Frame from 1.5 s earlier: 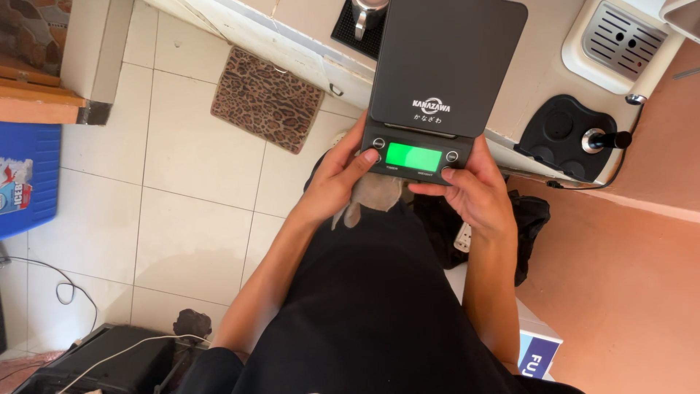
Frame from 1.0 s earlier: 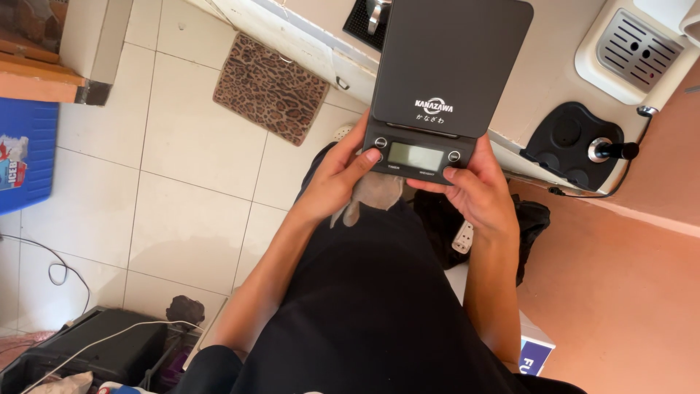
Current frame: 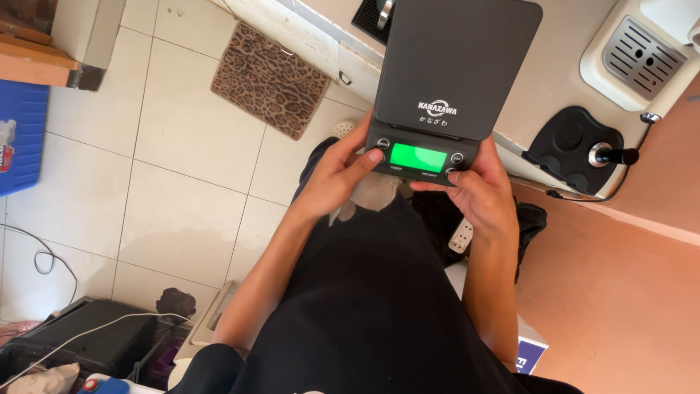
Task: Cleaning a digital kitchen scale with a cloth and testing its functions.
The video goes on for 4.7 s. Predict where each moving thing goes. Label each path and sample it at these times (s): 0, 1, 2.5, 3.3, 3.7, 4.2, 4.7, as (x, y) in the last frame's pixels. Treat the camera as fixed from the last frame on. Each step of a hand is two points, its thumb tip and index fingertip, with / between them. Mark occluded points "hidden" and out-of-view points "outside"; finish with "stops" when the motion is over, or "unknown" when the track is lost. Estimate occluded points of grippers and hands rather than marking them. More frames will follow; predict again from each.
black digital kitchen scale: (445, 88) (468, 121) (485, 129) (482, 126) (479, 128) stops
small gray-beige cleaning cloth: (369, 196) (381, 193) (391, 197) stops
left hand: (381, 152)/(382, 105) (412, 161)/(421, 132) (418, 155)/(431, 142) (421, 165)/(431, 145) (418, 162)/(427, 145) (418, 164)/(428, 147) (418, 160)/(429, 151)
right hand: (455, 178)/(460, 107) (472, 185)/(480, 142) (497, 193)/(488, 157) (481, 188)/(483, 154) (480, 189)/(480, 155) (479, 190)/(480, 156) (468, 206)/(483, 157)

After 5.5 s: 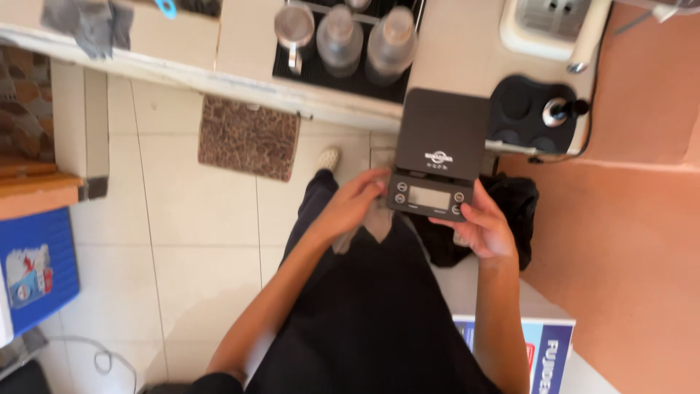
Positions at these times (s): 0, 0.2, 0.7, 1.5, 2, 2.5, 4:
black digital kitchen scale: (440, 153) (469, 111) (500, 8) outside outside stops
small gray-beige cleaning cloth: (370, 225) (373, 215) (405, 199) (422, 156) (432, 156) (424, 154) (420, 152)
left hand: (379, 184)/(388, 170) (389, 181)/(396, 172) (424, 165)/(425, 161) (439, 124)/(441, 128) (450, 123)/(452, 127) (442, 121)/(444, 124) (437, 117)/(439, 124)
right hand: (462, 207)/(454, 166) (477, 158)/(477, 127) (489, 61)/(486, 45) (429, 61)/(491, 35) (426, 61)/(483, 25) (431, 56)/(490, 24) (443, 11)/outside

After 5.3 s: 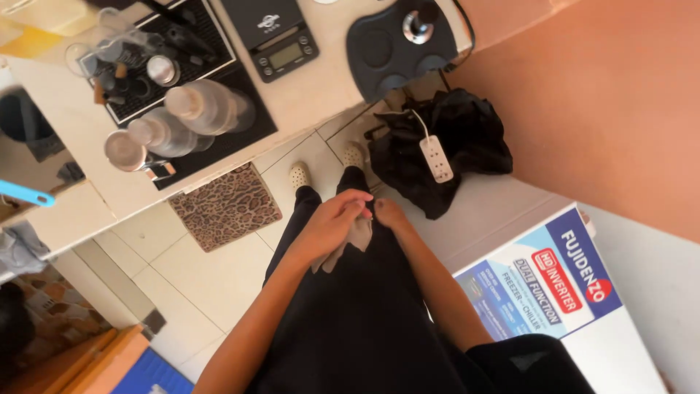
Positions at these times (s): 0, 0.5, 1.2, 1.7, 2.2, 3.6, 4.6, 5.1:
small gray-beige cleaning cloth: (350, 240) (404, 212) (398, 189) (473, 109) hidden hidden hidden hidden
square black rubber scale pad: hidden hidden hidden hidden hidden (320, 193) (341, 87) outside
left hand: (360, 204)/(371, 200) (413, 212)/(420, 190) (397, 193)/(402, 180) (481, 112)/(486, 105) (469, 148)/(469, 142) (298, 209)/(291, 187) (339, 127)/(331, 116) (318, 30)/(288, 11)
right hand: (373, 202)/(374, 203) (425, 147)/(420, 148) (454, 110)/(457, 109) (449, 142)/(447, 146) (441, 161)/(437, 156) (354, 157)/(340, 151) (375, 87)/(368, 70) (354, 6)/outside

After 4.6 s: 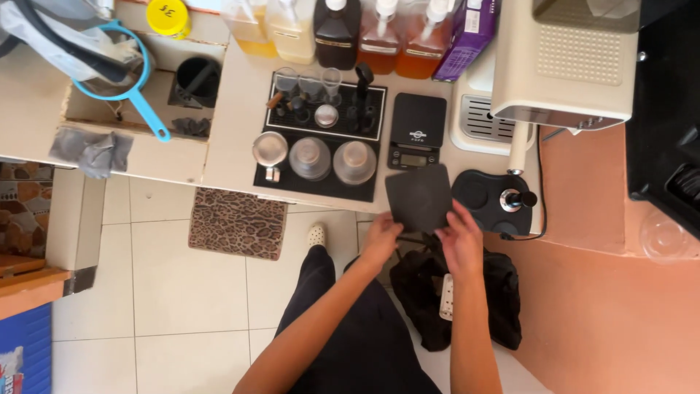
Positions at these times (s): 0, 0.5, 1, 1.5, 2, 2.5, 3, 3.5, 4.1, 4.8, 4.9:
square black rubber scale pad: (420, 198) (442, 122) (440, 115) (444, 112) (442, 120) (441, 103) (444, 102) (440, 109) (438, 107) (428, 116) (428, 116)
left hand: (399, 224)/(395, 211) (423, 150)/(409, 125) (419, 134)/(402, 113) (433, 135)/(419, 100) (418, 112)/(408, 104) (417, 122)/(408, 109) (415, 120)/(408, 105) (438, 140)/(421, 100) (444, 231)/(447, 202) (383, 240)/(386, 219) (376, 246)/(380, 227)
right hand: (450, 215)/(449, 200) (454, 150)/(467, 137) (443, 139)/(457, 124) (440, 135)/(455, 115) (462, 103)/(462, 100) (456, 114)/(465, 94) (459, 126)/(463, 104) (439, 138)/(456, 104) (421, 144)/(419, 89) (400, 160)/(424, 113) (406, 182)/(432, 149)

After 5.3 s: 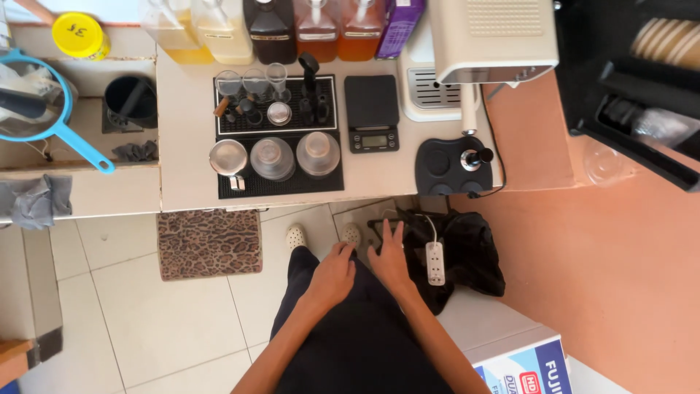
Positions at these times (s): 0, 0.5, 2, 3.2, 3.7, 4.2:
left hand: (352, 263)/(353, 244) (357, 279)/(357, 260) (354, 256)/(352, 244) (355, 256)/(354, 242) (341, 256)/(341, 244) (295, 122)/(298, 108)
right hand: (370, 247)/(390, 218) (381, 245)/(399, 215) (395, 165)/(410, 148) (371, 277)/(374, 272) (376, 265)/(377, 268) (380, 264)/(382, 270)

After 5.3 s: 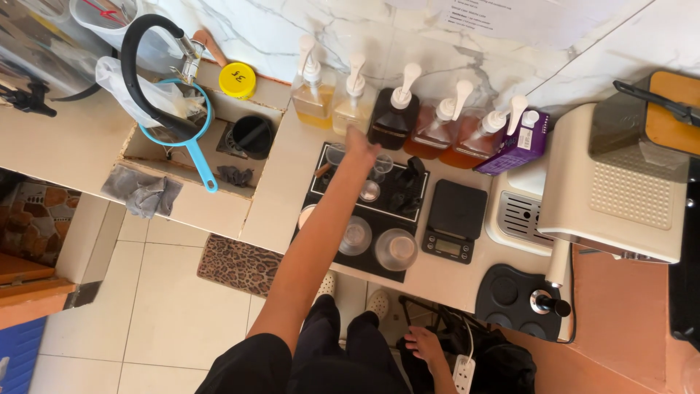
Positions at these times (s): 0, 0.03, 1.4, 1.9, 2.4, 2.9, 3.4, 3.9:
left hand: (351, 122)/(363, 129) (348, 122)/(359, 128) (304, 224)/(361, 228) unknown
right hand: (415, 329)/(410, 329) (415, 329)/(410, 328) (412, 337)/(406, 334) (406, 346)/(403, 346) (419, 380)/(414, 376) (416, 362)/(411, 362) (401, 357)/(399, 357) (395, 366)/(393, 366)

